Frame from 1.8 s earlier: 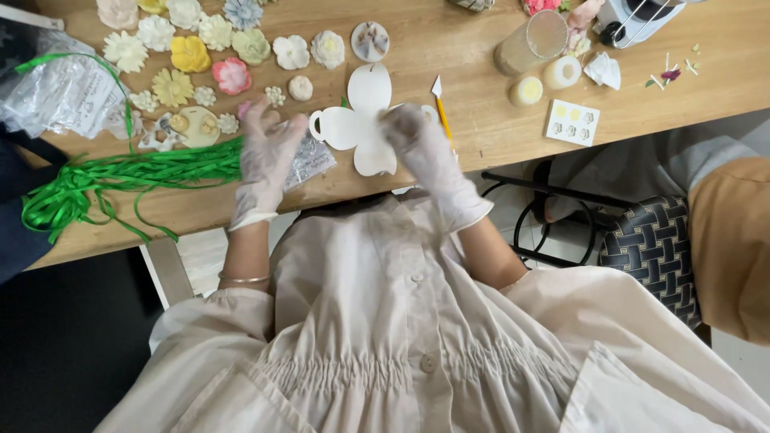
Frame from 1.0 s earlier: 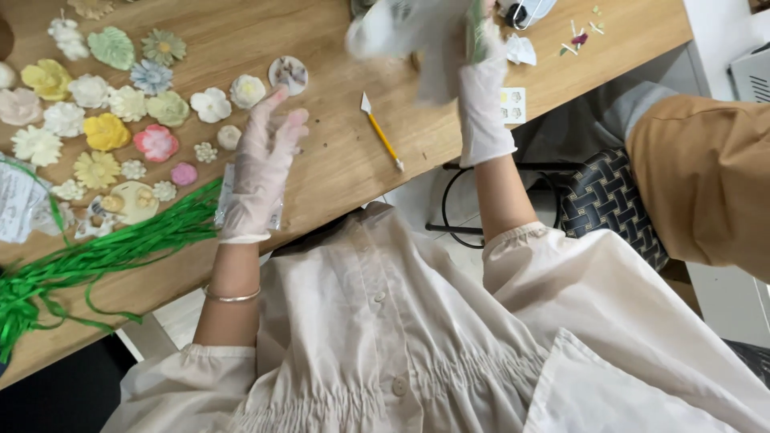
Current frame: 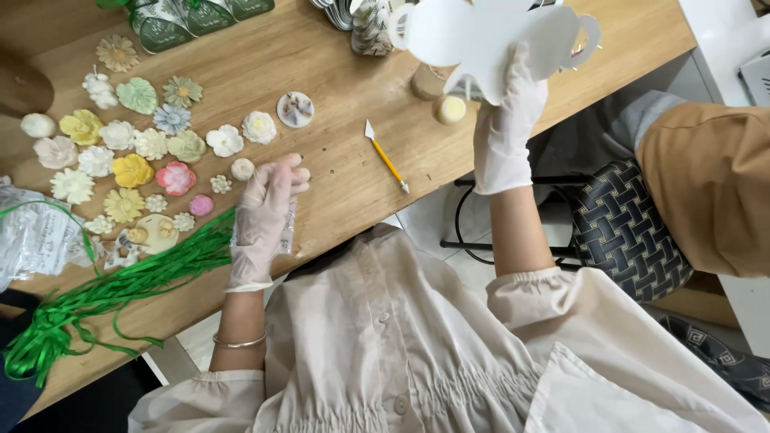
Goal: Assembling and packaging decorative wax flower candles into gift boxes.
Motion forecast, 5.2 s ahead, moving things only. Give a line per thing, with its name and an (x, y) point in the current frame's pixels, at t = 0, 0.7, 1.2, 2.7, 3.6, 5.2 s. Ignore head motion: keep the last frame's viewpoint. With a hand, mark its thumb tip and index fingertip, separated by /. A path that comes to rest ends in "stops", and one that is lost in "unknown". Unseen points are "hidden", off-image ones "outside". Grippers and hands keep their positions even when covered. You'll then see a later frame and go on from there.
flat petal-shaped box template: (491, 36) (368, 128) (355, 131) outside (418, 1) hidden
left hand: (284, 170)/(295, 162) (348, 117)/(342, 130) (327, 114)/(333, 115) (411, 32)/outside (378, 76)/(400, 34) (222, 278)/(203, 263)
right hand: (526, 48)/(517, 34) (469, 99)/(524, 60) (434, 118)/(465, 83) (440, 3)/outside (406, 44)/(387, 3) (266, 18)/(259, 1)

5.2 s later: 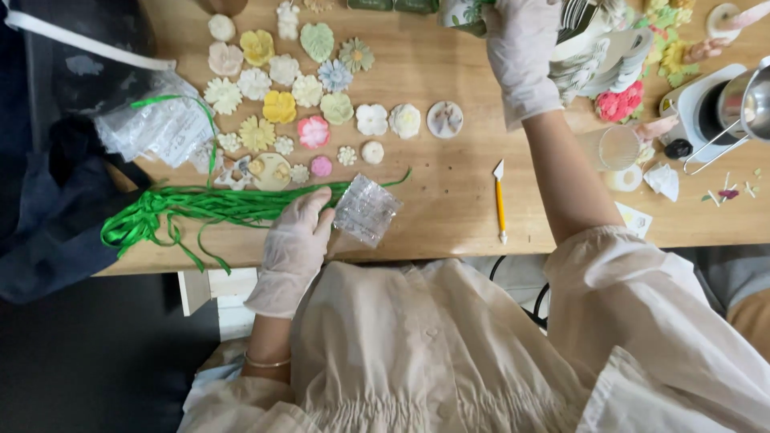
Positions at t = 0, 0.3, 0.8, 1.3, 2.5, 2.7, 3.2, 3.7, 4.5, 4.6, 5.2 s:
green patterned gift box: (466, 13) (454, 168) (424, 207) (416, 218) (416, 218) (416, 218) (416, 218) (421, 212) stops
small printed clear plastic bag: (366, 210) (368, 204) (365, 192) (317, 204) (198, 123) (200, 125) hidden hidden hidden hidden hidden
short green ribbon: hidden (456, 160) (430, 203) (407, 228) (407, 228) (407, 228) (407, 228) (424, 220) (423, 214) (422, 214) (429, 214)
left hand: (331, 214)/(324, 194) (357, 203)/(329, 176) (352, 195)/(345, 192) (276, 214)/(229, 190) (161, 116)/(146, 108) (155, 112)/(113, 115) (121, 105)/(92, 111) (416, 209)/(413, 175) (376, 182)/(380, 177) (395, 197)/(395, 168) (408, 208)/(397, 205)
right hand: (491, 23)/(498, 8) (469, 160)/(465, 144) (416, 192)/(425, 152) (340, 203)/(342, 193) (347, 205)/(336, 202) (351, 210)/(336, 200) (443, 186)/(434, 178) (424, 216)/(423, 190) (424, 212)/(420, 194) (424, 211)/(420, 193) (416, 208)/(423, 196)

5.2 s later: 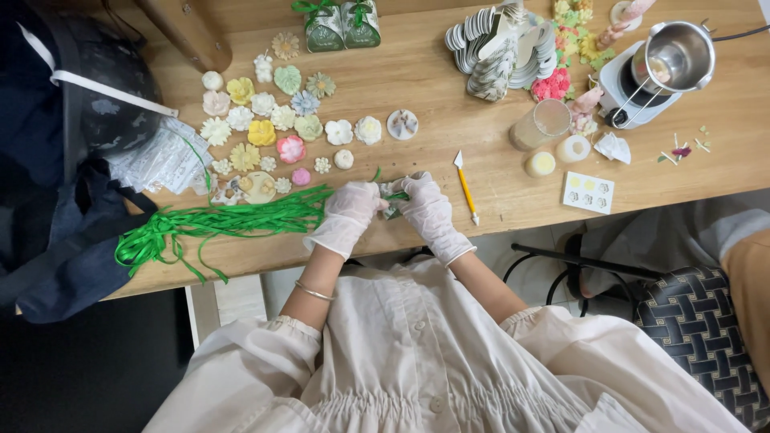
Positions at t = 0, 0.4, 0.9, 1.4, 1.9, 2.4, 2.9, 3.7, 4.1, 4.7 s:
green patterned gift box: (393, 198) (383, 201) (391, 219) (386, 206) (392, 203) (380, 203) (368, 203) (351, 203) (351, 203) (378, 203)
short green ribbon: (395, 197) (388, 190) (380, 192) (378, 189) (391, 181) (426, 168) (318, 278) hidden hidden hidden
left hand: (385, 204)/(374, 204) (355, 172)/(355, 160) (405, 239)/(376, 177) (404, 225)/(359, 163) (411, 225)/(359, 164) (410, 227)/(355, 156) (328, 230)/(333, 211) (159, 223)/(133, 225) (190, 200)/(148, 192) (375, 203)/(369, 201)
right hand: (391, 201)/(396, 189) (391, 199)/(395, 185) (401, 180)/(401, 178) (380, 200)/(390, 193) (402, 183)/(409, 185) (468, 144)/(455, 150) (339, 212)/(338, 212) (274, 206)/(275, 193) (386, 161)/(386, 157) (388, 191)/(393, 196)

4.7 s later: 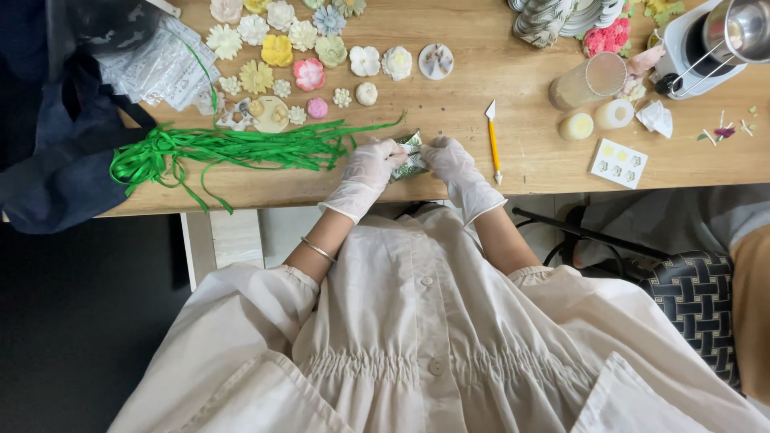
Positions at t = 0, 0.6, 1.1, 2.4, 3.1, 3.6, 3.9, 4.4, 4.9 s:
green patterned gift box: (409, 158) (414, 150) (398, 155) (411, 160) (512, 141) stops
small printed clear plastic bag: hidden hidden hidden (404, 154) (421, 136) (417, 143) (428, 139) (434, 148) (416, 150)
small cream wax flower: hidden hidden hidden hidden hidden (422, 130) (439, 133) (444, 137) (430, 163)
left hand: (405, 158)/(398, 154) (416, 171)/(407, 137) (388, 175)/(377, 155) (403, 187)/(387, 133) (423, 136)/(424, 126) (420, 141)/(412, 132) (413, 145)/(408, 124) (421, 162)/(418, 152) (393, 131)/(372, 87)
right hand: (420, 147)/(422, 153) (413, 166)/(408, 147) (402, 158)/(415, 148) (406, 162)/(420, 144) (417, 146)/(423, 132) (418, 152)/(425, 137) (429, 148)/(426, 121) (432, 151)/(441, 125) (447, 142)/(436, 134)

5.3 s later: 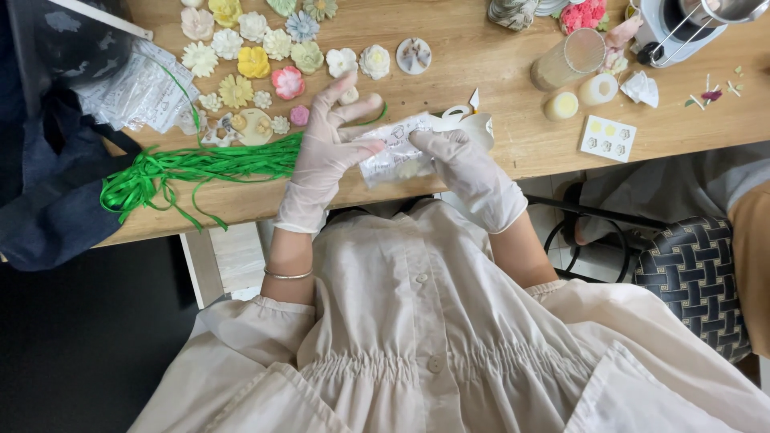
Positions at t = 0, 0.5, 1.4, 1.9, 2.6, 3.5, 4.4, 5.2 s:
small printed clear plastic bag: (398, 149) (396, 139) (382, 148) (375, 115) (390, 114) (330, 124) (334, 130) (338, 133)
small cream wax flower: (408, 167) (393, 162) (364, 156) (347, 118) (387, 124) (436, 111) stops
left hand: (379, 146)/(350, 80) (400, 148)/(379, 115) (373, 139)/(360, 124) (343, 117)/(333, 95) (370, 119)/(357, 102) (294, 120)/(284, 108) (301, 126)/(292, 113) (305, 129)/(298, 117)
right hand: (418, 137)/(403, 134) (428, 130)/(432, 107) (422, 135)/(428, 134) (449, 110)/(411, 113) (414, 130)/(401, 115) (454, 116)/(440, 84) (454, 120)/(443, 84) (460, 110)/(442, 108)

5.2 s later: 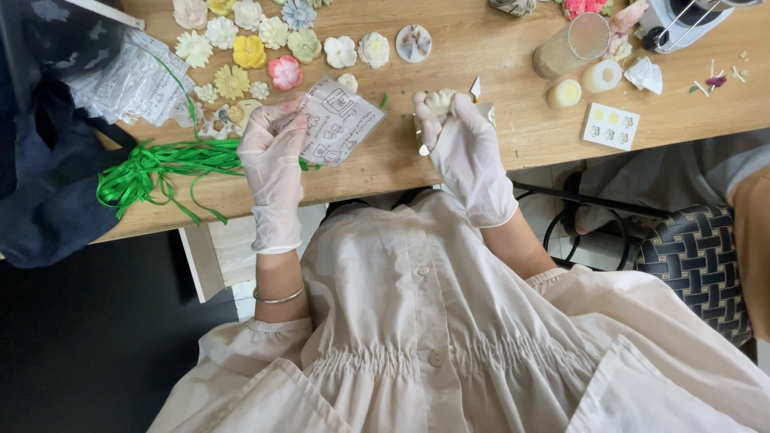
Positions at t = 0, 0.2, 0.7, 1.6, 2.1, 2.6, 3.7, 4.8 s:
small printed clear plastic bag: (336, 121) (336, 122) (338, 124) (262, 132) (239, 146) (241, 147) (292, 154) (152, 101)
small cream wax flower: (439, 102) (440, 103) (437, 102) (411, 111) (396, 117) (396, 119) (346, 108) (344, 127)
left hand: (302, 117)/(294, 105) (302, 118)/(294, 106) (304, 119)/(296, 107) (235, 127)/(219, 109) (211, 145)/(202, 132) (215, 144)/(205, 132) (259, 151)/(244, 150) (178, 109)/(141, 86)
right hand: (461, 99)/(443, 96) (463, 94)/(440, 94) (460, 94)/(435, 95) (423, 116)/(409, 94) (405, 124)/(397, 100) (395, 134)/(403, 105) (340, 101)/(349, 98) (363, 131)/(362, 119)

